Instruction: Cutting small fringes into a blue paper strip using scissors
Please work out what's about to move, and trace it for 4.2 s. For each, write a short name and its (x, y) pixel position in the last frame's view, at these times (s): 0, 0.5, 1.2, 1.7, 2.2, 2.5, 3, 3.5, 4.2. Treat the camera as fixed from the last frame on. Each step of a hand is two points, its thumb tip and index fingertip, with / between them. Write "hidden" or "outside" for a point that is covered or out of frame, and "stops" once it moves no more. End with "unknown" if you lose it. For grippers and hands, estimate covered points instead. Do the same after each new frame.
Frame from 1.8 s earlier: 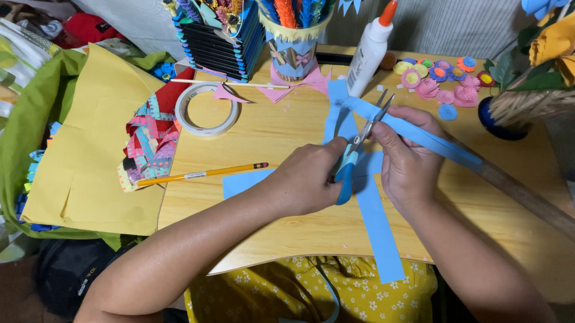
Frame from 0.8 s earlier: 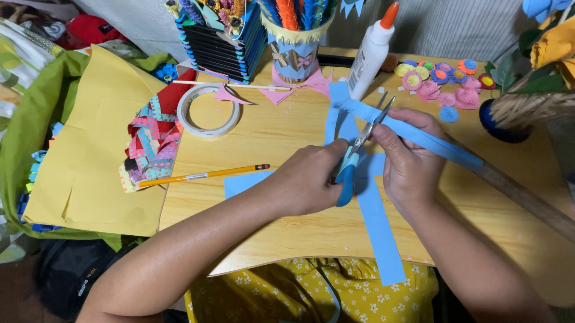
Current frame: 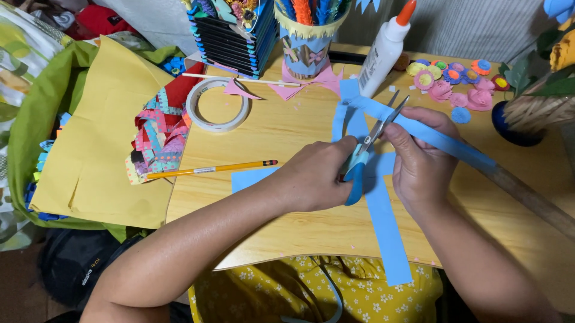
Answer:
left hand: (353, 177)/(358, 165) (348, 175)/(353, 161) (353, 178)/(357, 164) (366, 179)/(364, 155) (357, 177)/(362, 156) stops

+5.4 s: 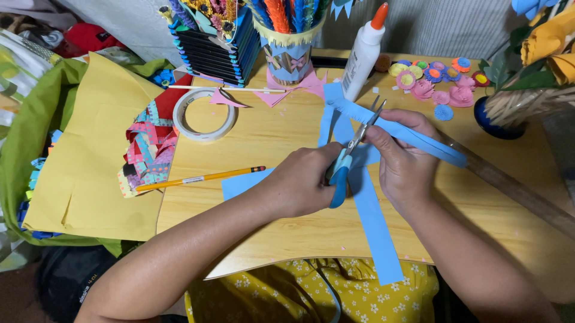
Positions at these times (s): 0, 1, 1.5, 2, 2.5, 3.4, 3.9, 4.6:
folded blue paper strip with fringe: (382, 124) (376, 120) (376, 121) (375, 121) (374, 120) (371, 118) (370, 117) (384, 116)
left hand: (337, 181)/(342, 172) (331, 181)/(343, 150) (332, 180)/(343, 148) (335, 180)/(344, 151) (336, 179)/(343, 152) (333, 179)/(341, 154) stops
right hand: (372, 126)/(385, 111) (383, 124)/(385, 118) (386, 124)/(387, 119) stops

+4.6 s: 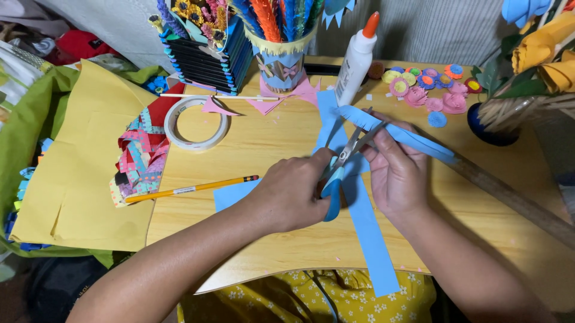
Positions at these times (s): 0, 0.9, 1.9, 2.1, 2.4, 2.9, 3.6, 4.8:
left hand: (325, 194)/(333, 166) (340, 188)/(338, 167) (333, 190)/(334, 173) stops
right hand: (380, 130)/(383, 124) (364, 139)/(370, 134) (363, 134)/(371, 130) (365, 137)/(371, 133) (365, 135)/(372, 132) stops

